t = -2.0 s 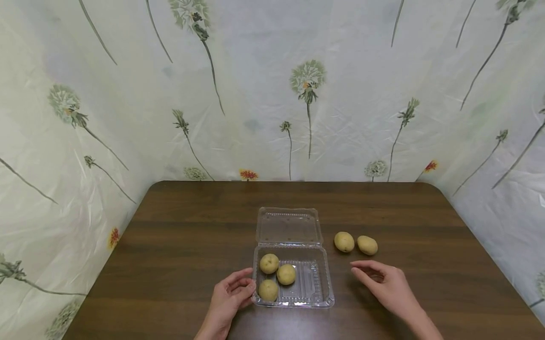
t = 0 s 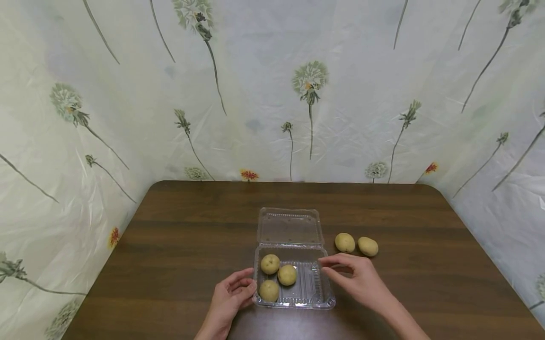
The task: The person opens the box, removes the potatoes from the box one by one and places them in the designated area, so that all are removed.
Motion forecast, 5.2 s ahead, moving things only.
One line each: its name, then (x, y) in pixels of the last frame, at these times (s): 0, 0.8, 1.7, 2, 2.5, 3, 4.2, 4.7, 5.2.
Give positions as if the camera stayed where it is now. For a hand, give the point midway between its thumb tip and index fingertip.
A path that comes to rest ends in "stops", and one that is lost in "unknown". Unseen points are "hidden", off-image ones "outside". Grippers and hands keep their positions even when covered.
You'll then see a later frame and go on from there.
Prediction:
small yellow potato: (287, 276) (287, 276) (287, 276) (287, 276) (287, 276) (286, 276) (292, 280) (296, 275) (299, 273)
right hand: (330, 263) (316, 264) (301, 263) (297, 264) (293, 263) (292, 264) (297, 275) (301, 269) (305, 268)

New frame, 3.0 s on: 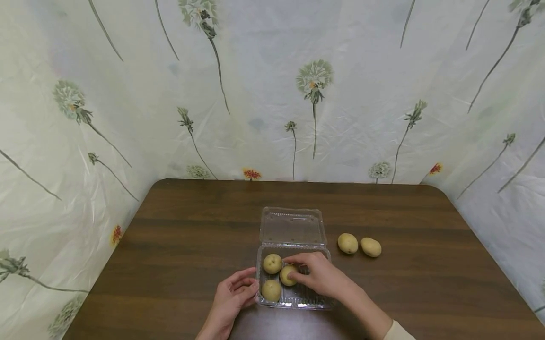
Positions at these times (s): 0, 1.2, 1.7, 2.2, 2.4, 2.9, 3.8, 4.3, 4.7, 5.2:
small yellow potato: (289, 276) (295, 281) (299, 276) (301, 273) (302, 273) (303, 273) (309, 271) (313, 267) (317, 265) (323, 263)
right hand: (295, 264) (299, 275) (304, 270) (308, 268) (309, 267) (310, 267) (316, 265) (321, 261) (325, 259) (331, 258)

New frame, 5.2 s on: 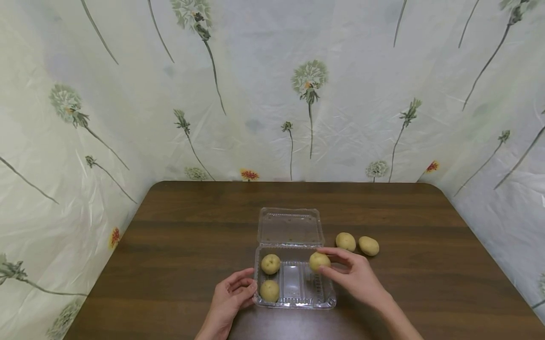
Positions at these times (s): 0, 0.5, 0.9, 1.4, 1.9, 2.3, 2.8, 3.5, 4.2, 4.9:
small yellow potato: (320, 263) (327, 261) (332, 261) (337, 262) (342, 263) (345, 264) (346, 264) (349, 260) stops
right hand: (328, 257) (335, 255) (340, 255) (345, 256) (349, 257) (351, 257) (352, 257) (356, 254) (364, 256) (356, 271)

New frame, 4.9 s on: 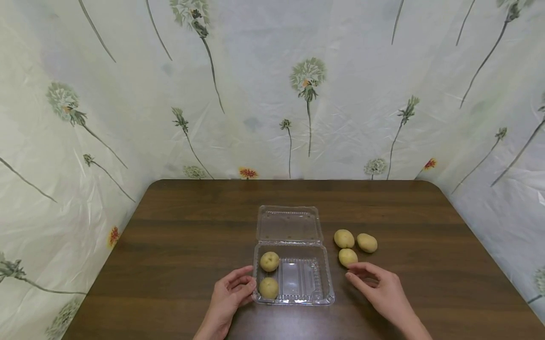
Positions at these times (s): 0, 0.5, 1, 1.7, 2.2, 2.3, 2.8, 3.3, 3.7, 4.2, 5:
small yellow potato: (268, 288) (268, 288) (268, 288) (268, 288) (268, 288) (268, 288) (268, 288) (268, 288) (269, 288) (275, 285) (288, 283)
right hand: (355, 268) (346, 272) (340, 273) (319, 272) (296, 274) (293, 274) (282, 280) (278, 282) (276, 283) (281, 279) (296, 276)

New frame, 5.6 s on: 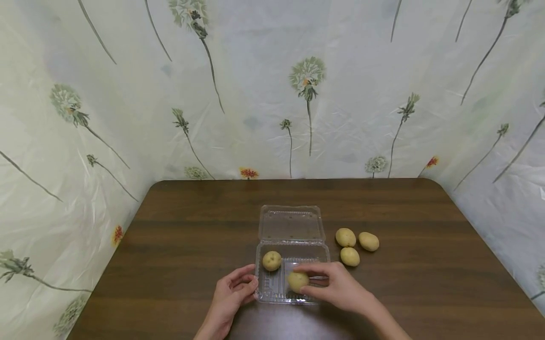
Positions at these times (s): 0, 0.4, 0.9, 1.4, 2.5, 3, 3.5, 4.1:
small yellow potato: (298, 281) (304, 281) (313, 278) (320, 276) (349, 271) (361, 268) (368, 264) (372, 263)
right hand: (307, 275) (313, 275) (321, 273) (329, 271) (358, 266) (369, 263) (376, 261) (378, 258)

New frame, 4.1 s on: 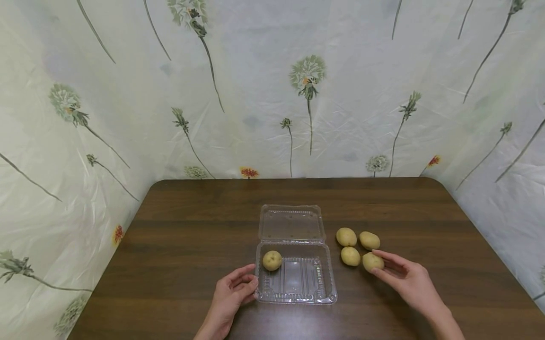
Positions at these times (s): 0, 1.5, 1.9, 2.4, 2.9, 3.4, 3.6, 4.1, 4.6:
right hand: (379, 258) (380, 254) (380, 253) (382, 253) (385, 252) (380, 258) (372, 262) (356, 269) (340, 270)

